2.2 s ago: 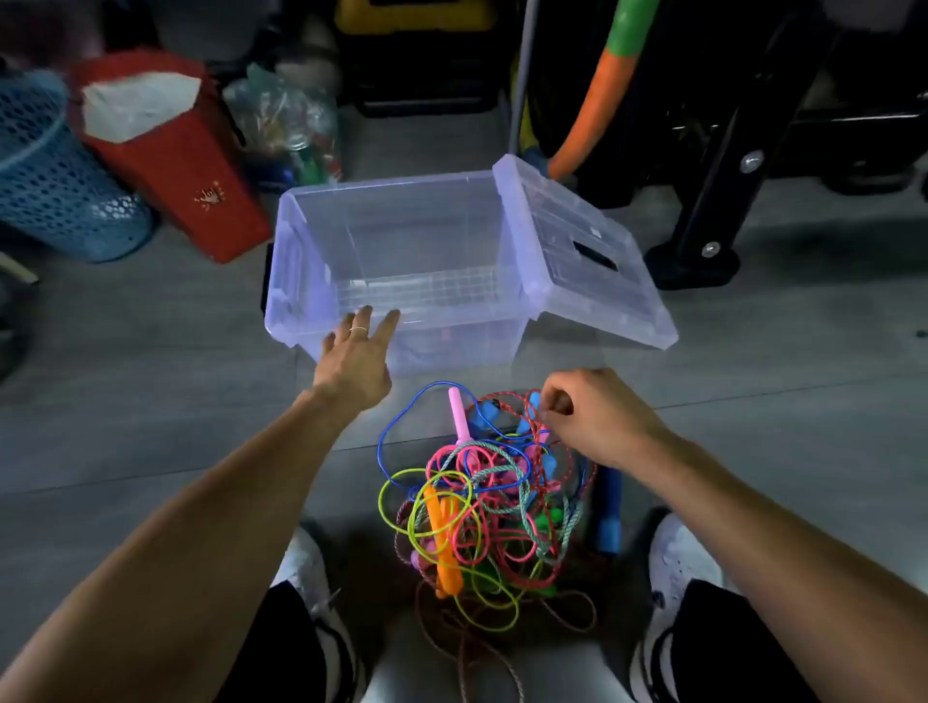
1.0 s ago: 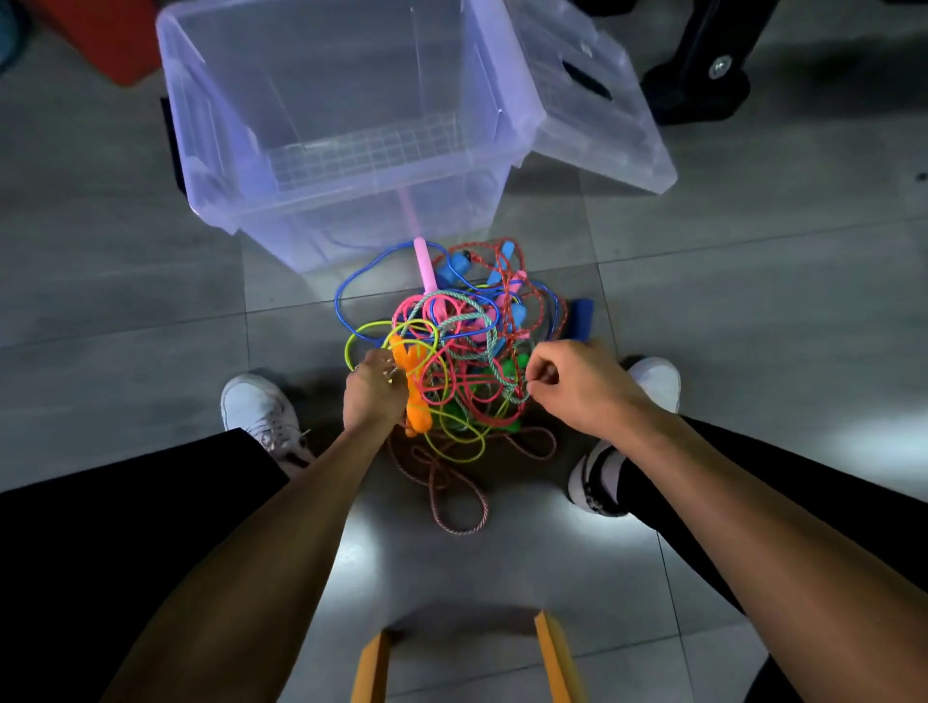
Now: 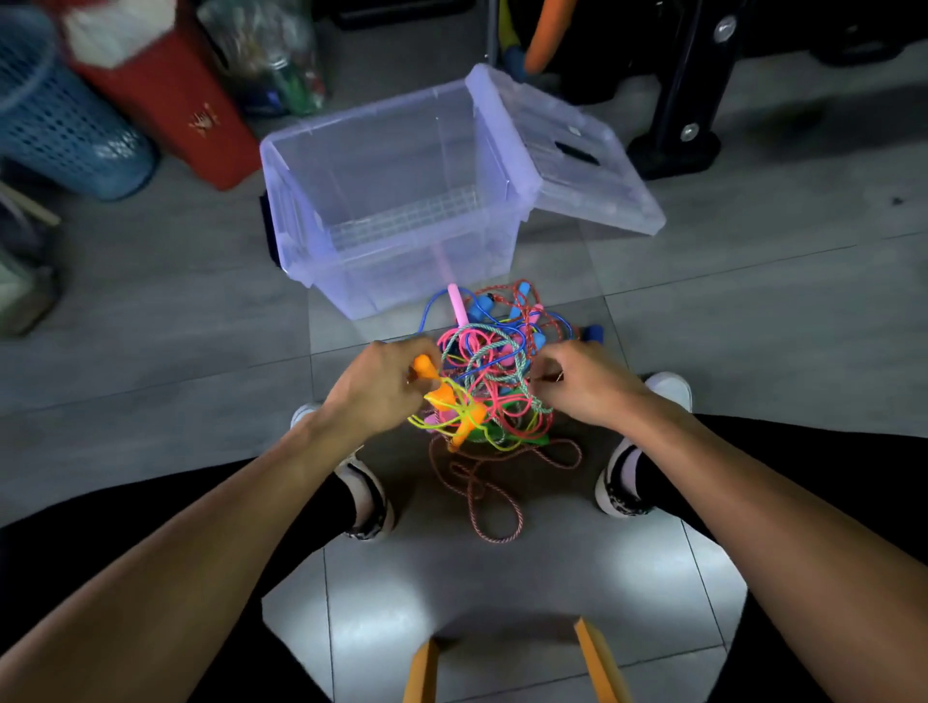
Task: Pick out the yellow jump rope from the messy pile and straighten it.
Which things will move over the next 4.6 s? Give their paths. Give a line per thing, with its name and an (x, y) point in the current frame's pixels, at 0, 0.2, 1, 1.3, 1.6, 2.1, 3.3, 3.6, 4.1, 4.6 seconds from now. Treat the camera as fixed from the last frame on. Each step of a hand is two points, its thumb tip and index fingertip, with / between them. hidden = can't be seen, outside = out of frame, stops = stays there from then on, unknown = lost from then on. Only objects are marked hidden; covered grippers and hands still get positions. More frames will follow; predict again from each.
yellow jump rope with orange handles: (447, 400) (458, 392) (476, 360) (461, 343) (457, 330) (424, 327) (496, 305) (516, 292) (486, 313) (484, 254)
left hand: (433, 382)/(437, 373) (421, 353)/(418, 337) (404, 234)/(406, 257) (364, 194)/(375, 213) (312, 187)/(312, 197) (382, 167)/(388, 180) (359, 188)/(369, 189) (413, 243)/(415, 236) (368, 196)/(362, 210) (446, 199)/(431, 225)
right hand: (533, 385)/(531, 380) (497, 369)/(490, 328) (497, 206)/(499, 223) (491, 235)/(490, 257) (458, 209)/(450, 230) (437, 227)/(445, 250) (498, 243)/(516, 262) (514, 223)/(516, 250) (506, 228)/(517, 258) (474, 232)/(501, 258)

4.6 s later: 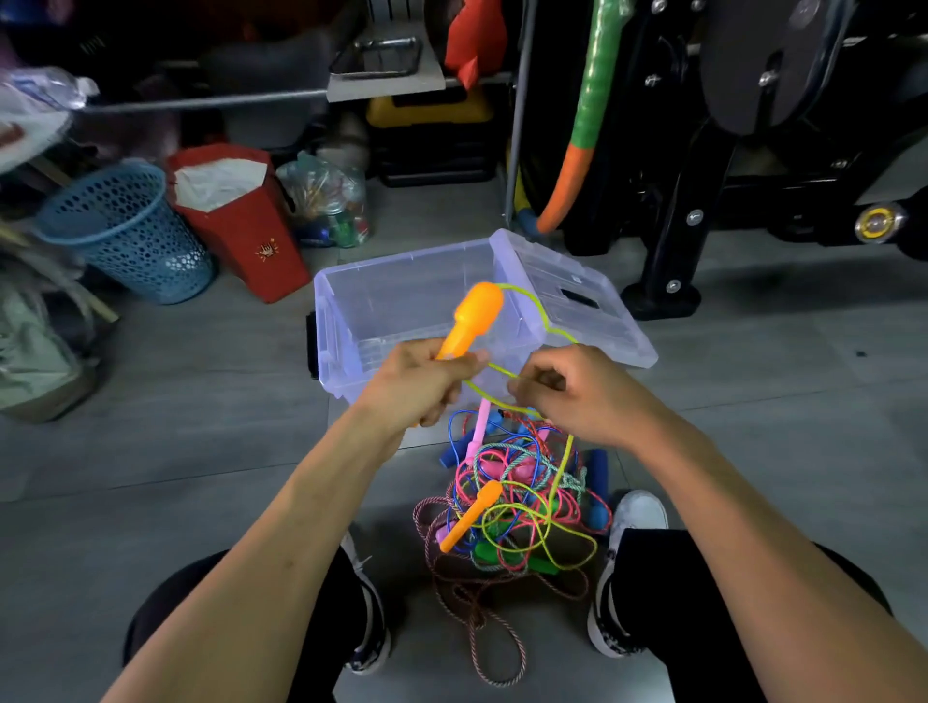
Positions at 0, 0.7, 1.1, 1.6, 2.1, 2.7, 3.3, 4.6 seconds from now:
yellow jump rope with orange handles: (519, 412) (495, 441) (515, 438) (507, 427) (499, 430) (491, 404) (518, 417) (492, 433)
left hand: (483, 355)/(470, 374) (504, 370)/(486, 395) (409, 349)/(404, 366) (470, 334)/(453, 361) (470, 355)/(467, 370) (413, 318)/(401, 339) (469, 335)/(467, 353) (481, 370)/(479, 374)
right hand: (504, 382)/(524, 402) (506, 378)/(515, 400) (541, 365)/(544, 392) (501, 383)/(530, 406) (527, 363)/(524, 386) (541, 402)/(543, 424) (507, 371)/(510, 397) (496, 374)/(501, 399)

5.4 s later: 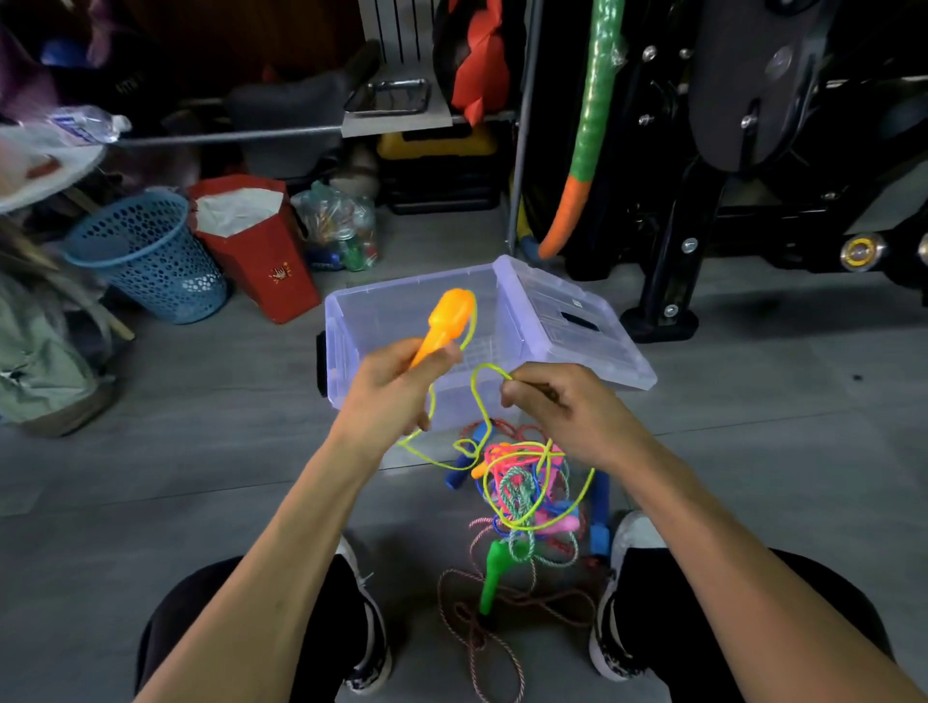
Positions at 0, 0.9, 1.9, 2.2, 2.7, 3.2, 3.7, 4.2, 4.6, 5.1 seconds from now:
yellow jump rope with orange handles: (483, 432) (498, 430) (478, 449) (498, 453) (483, 473) (487, 439) (485, 438) (476, 432) (478, 439) (509, 455)
tangled bunch of multicolored jump ropes: (522, 490) (505, 485) (538, 505) (544, 509) (524, 504) (529, 502) (521, 495) (518, 484) (518, 489) (533, 506)
left hand: (450, 351)/(447, 371) (448, 385)/(432, 407) (406, 392)/(405, 395) (487, 407)/(476, 399) (501, 413)/(488, 435) (449, 393)/(430, 411) (448, 379)/(444, 389) (429, 371)/(426, 380) (443, 378)/(438, 394) (506, 456)/(476, 464)
right hand: (505, 383)/(513, 413) (503, 399)/(531, 430) (538, 443)/(542, 465) (523, 436)/(525, 454) (529, 492)/(508, 477) (517, 444)/(508, 438) (520, 445)/(506, 446) (517, 447)/(513, 434) (525, 427)/(531, 432) (506, 425)/(503, 428)

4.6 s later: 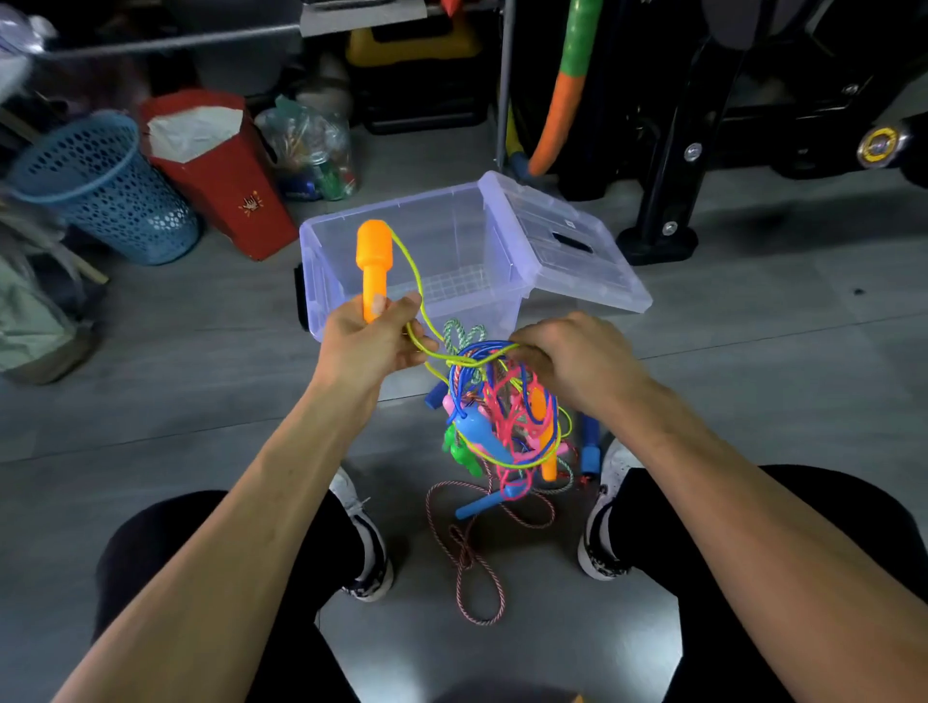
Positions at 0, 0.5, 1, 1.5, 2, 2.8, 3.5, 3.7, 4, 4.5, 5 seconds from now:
yellow jump rope with orange handles: (458, 359) (491, 375) (486, 373) (511, 389) (506, 386) (436, 368) (424, 330) (404, 361) (436, 373) (431, 345) (441, 386)
tangled bunch of multicolored jump ropes: (502, 409) (516, 424) (486, 440) (503, 448) (504, 455) (493, 446) (500, 445) (505, 433) (514, 427) (510, 434) (512, 415)
left hand: (417, 295)/(412, 313) (489, 376)/(457, 385) (451, 394)/(433, 401) (445, 407)/(434, 418) (459, 357)/(439, 369) (387, 295)/(386, 315) (353, 254)/(341, 281) (365, 326)/(346, 354) (457, 319)/(447, 348) (383, 267)/(364, 288) (415, 322)/(390, 351)
right hand: (509, 345)/(515, 351) (486, 342)/(484, 347) (523, 342)/(529, 355) (573, 310)/(581, 330) (594, 323)/(597, 338) (480, 324)/(468, 338) (496, 358)/(510, 384) (486, 314)/(499, 348) (463, 312)/(469, 341) (511, 392)/(510, 390) (509, 346)/(515, 353)

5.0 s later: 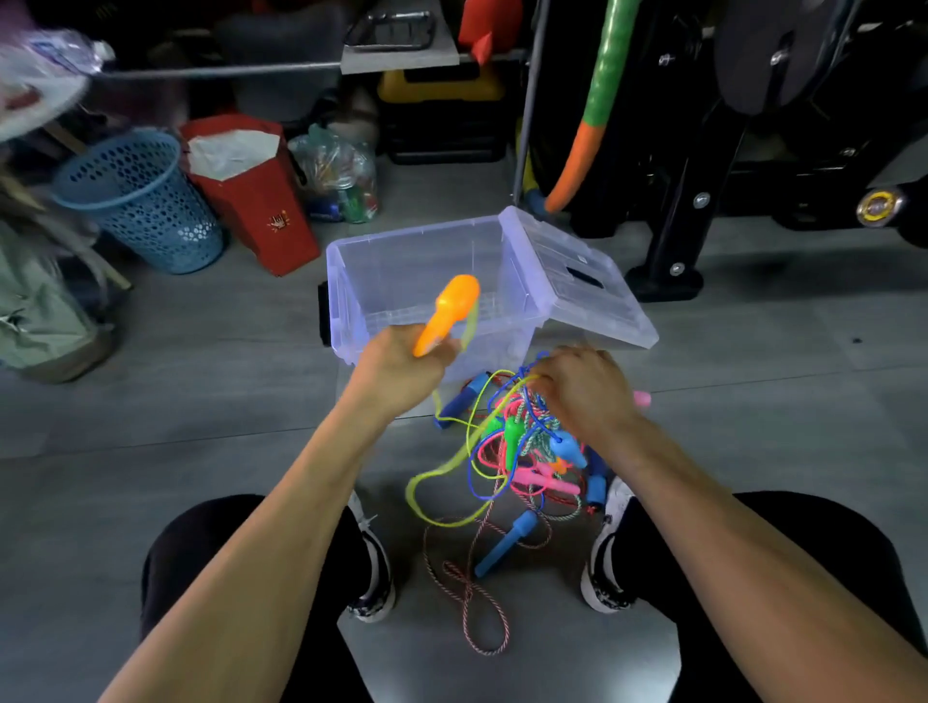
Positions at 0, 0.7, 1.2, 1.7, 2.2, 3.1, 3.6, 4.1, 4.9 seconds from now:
yellow jump rope with orange handles: (467, 406) (491, 400) (476, 408) (455, 399) (437, 405) (486, 409) (482, 397) (472, 395) (481, 424)
tangled bunch of multicolored jump ropes: (531, 438) (528, 441) (525, 444) (525, 414) (511, 425) (530, 409) (513, 425) (518, 427) (527, 443)
left hand: (448, 343)/(426, 370) (512, 358)/(508, 334) (498, 344)/(495, 349) (431, 338)/(435, 332) (400, 345)/(402, 338) (502, 363)/(489, 375) (488, 344)/(480, 361) (474, 348)/(459, 365) (515, 389)/(492, 372)
right hand: (532, 372)/(536, 378) (520, 361)/(528, 383) (524, 396)/(537, 391) (536, 405)/(540, 371) (523, 385)/(548, 401) (529, 398)/(550, 362) (562, 387)/(561, 373) (515, 401)/(530, 397) (553, 395)/(545, 391)

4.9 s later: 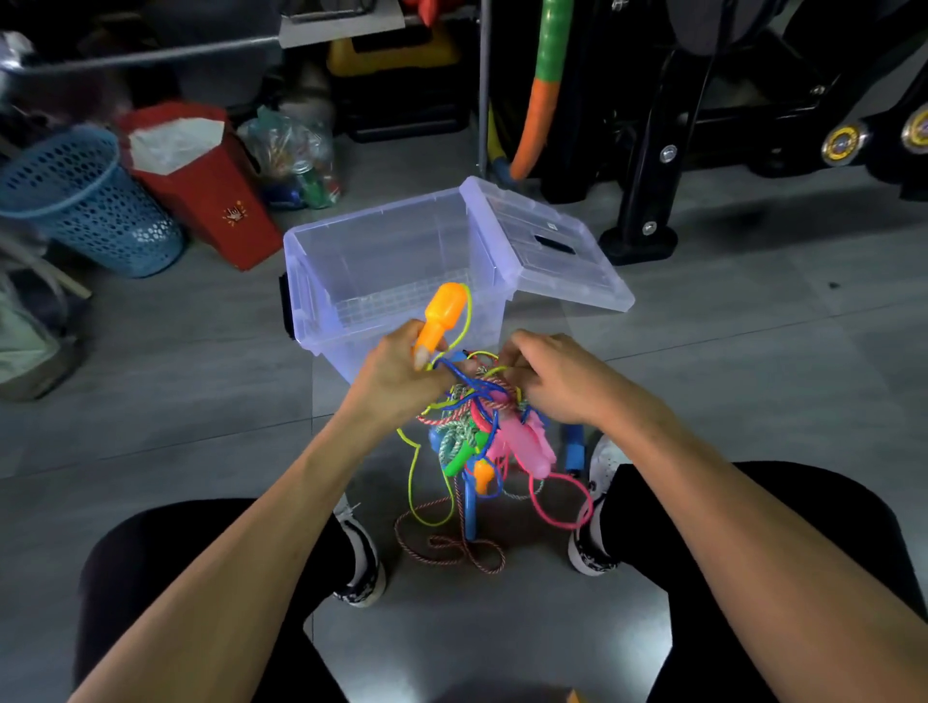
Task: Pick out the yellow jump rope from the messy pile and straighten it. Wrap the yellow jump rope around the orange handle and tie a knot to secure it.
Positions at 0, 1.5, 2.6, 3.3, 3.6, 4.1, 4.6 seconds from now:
yellow jump rope with orange handles: (439, 406) (362, 439) (432, 453) (442, 418) (440, 415) (442, 408) (450, 410)
tangled bunch of multicolored jump ropes: (487, 420) (429, 425) (474, 407) (488, 401) (480, 401) (496, 421) (488, 436)
left hand: (470, 366)/(446, 351) (329, 394)/(317, 379) (426, 374)/(454, 345) (479, 358)/(469, 348) (465, 340)/(446, 356) (492, 370)/(466, 390) (482, 385)/(469, 402)
right hand: (512, 369)/(504, 366) (429, 366)/(424, 369) (520, 352)/(519, 353) (508, 329)/(510, 342) (530, 327)/(531, 348) (520, 340)/(542, 358) (528, 354)/(555, 375)

